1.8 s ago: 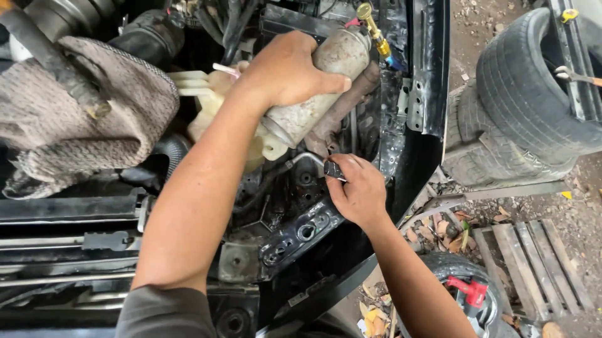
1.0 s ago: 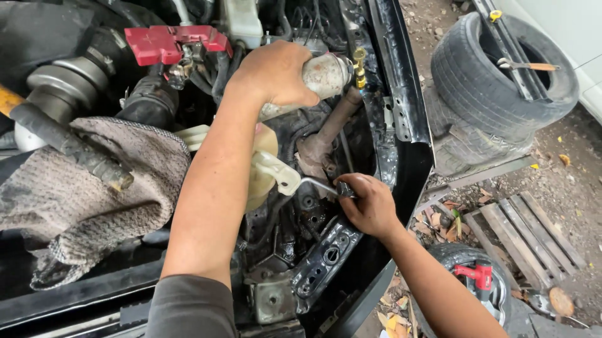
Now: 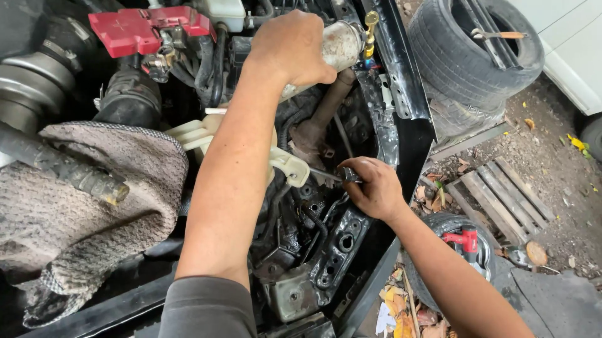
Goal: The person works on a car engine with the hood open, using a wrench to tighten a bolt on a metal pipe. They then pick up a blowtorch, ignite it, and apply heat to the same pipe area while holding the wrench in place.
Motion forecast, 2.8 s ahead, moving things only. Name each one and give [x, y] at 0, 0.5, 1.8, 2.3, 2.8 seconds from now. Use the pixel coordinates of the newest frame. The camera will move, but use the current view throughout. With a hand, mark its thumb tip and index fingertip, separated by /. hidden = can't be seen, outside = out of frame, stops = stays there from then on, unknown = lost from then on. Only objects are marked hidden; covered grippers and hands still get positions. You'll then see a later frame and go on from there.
small black lighter: [350, 175] [355, 176] [336, 135] hidden hidden
right hand: [347, 183]/[343, 168] [356, 185]/[350, 168] [338, 147]/[337, 138] unknown

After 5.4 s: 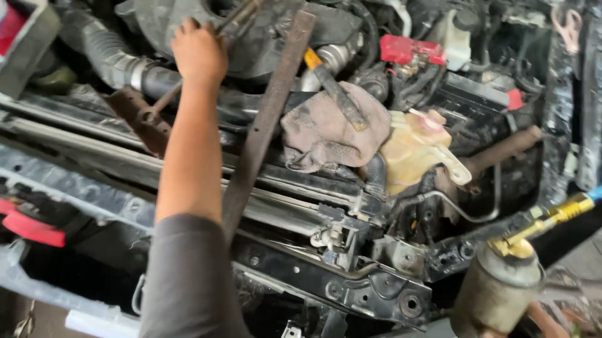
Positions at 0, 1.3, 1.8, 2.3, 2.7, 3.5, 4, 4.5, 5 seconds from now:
gas canister blowtorch with brass nozzle: [496, 289] [466, 135] [468, 129] [470, 143] [473, 143] [531, 167] [572, 201] [505, 187] [485, 157]
small black lighter: hidden [493, 211] [494, 214] [502, 214] [506, 210] hidden hidden [527, 210] [493, 181]
rusty turnbuckle rod with metal plate: [188, 75] hidden hidden hidden hidden [164, 89] hidden hidden hidden
left hand: [223, 40]/[208, 29] [487, 133]/[465, 134] [476, 135]/[460, 125] [487, 139]/[467, 138] [494, 139]/[475, 141] [513, 177]/[508, 173] [443, 267]/[433, 249] [454, 228]/[444, 219] [445, 234]/[440, 225]
right hand: [510, 335]/[517, 306] [485, 199]/[486, 199] [487, 201]/[488, 201] [493, 201]/[494, 201] [497, 196]/[495, 195] [543, 196]/[527, 179] outside/[566, 199] [512, 204]/[499, 197] [477, 169]/[481, 164]

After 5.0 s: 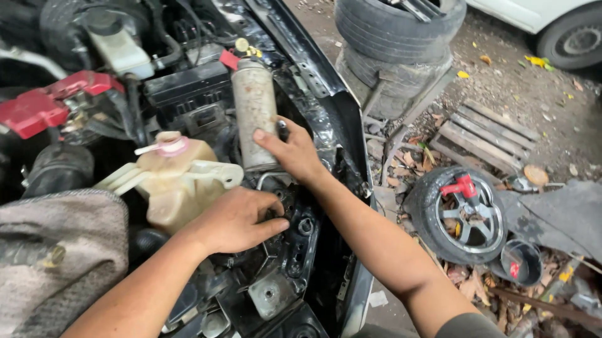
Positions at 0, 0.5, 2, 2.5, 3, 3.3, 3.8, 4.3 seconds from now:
gas canister blowtorch with brass nozzle: [256, 115] [258, 113] [318, 96] [320, 102] [322, 101] [320, 101] [316, 104] [324, 105]
small black lighter: [282, 129] [281, 134] hidden hidden hidden hidden [348, 111] hidden
right hand: [257, 134]/[263, 119] [255, 138]/[265, 119] [350, 109]/[320, 102] [355, 111]/[323, 105] [355, 112]/[326, 104] [351, 114]/[323, 106] [346, 120]/[327, 105] [358, 117]/[326, 109]

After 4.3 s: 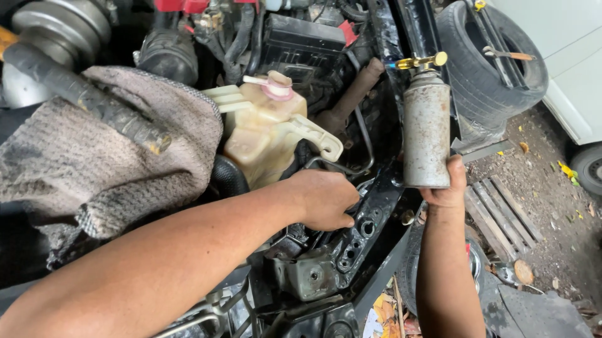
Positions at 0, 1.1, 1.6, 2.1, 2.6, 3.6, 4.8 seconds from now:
right hand: [462, 161]/[421, 135] [456, 159]/[419, 138] [449, 159]/[424, 135] [458, 165]/[421, 137] [462, 163]/[419, 140] [455, 166]/[425, 147] [452, 160]/[423, 142]

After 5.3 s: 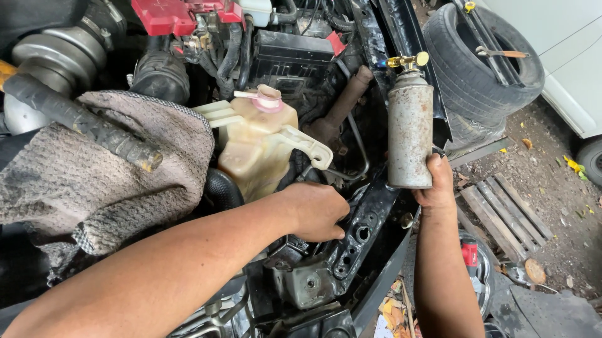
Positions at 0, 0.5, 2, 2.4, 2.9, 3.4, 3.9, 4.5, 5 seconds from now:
gas canister blowtorch with brass nozzle: [410, 131] [416, 137] [411, 121] [415, 130] [397, 122] [373, 105] [336, 74] [337, 81] [337, 80]
small black lighter: [438, 152] hidden hidden hidden [422, 146] [389, 123] [350, 96] [344, 112] [349, 107]
left hand: [339, 238]/[330, 225] [340, 237]/[330, 226] [339, 237]/[328, 224] [337, 236]/[327, 224] [338, 239]/[329, 227] [355, 245]/[353, 228] [351, 242]/[337, 228] stops
right hand: [438, 159]/[409, 139] [451, 162]/[411, 142] [448, 143]/[410, 127] [450, 154]/[412, 134] [408, 144]/[397, 132] [379, 116]/[359, 117] [327, 76]/[320, 74] [333, 87]/[332, 88] [338, 84]/[330, 92]

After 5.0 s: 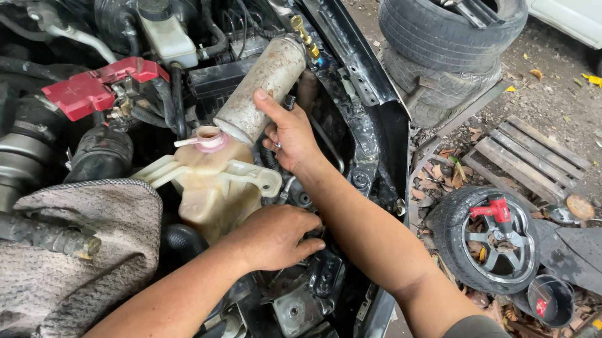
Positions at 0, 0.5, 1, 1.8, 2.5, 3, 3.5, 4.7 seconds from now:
gas canister blowtorch with brass nozzle: [262, 89] [264, 86] [257, 89] [261, 93] [258, 99] [257, 97] [254, 100] [266, 92]
left hand: [321, 248]/[312, 235] [319, 250]/[313, 235] [321, 239]/[315, 228] [302, 191]/[299, 185] [304, 192]/[298, 188] [304, 195]/[298, 190] [307, 195]/[300, 192] [309, 197]/[300, 194]

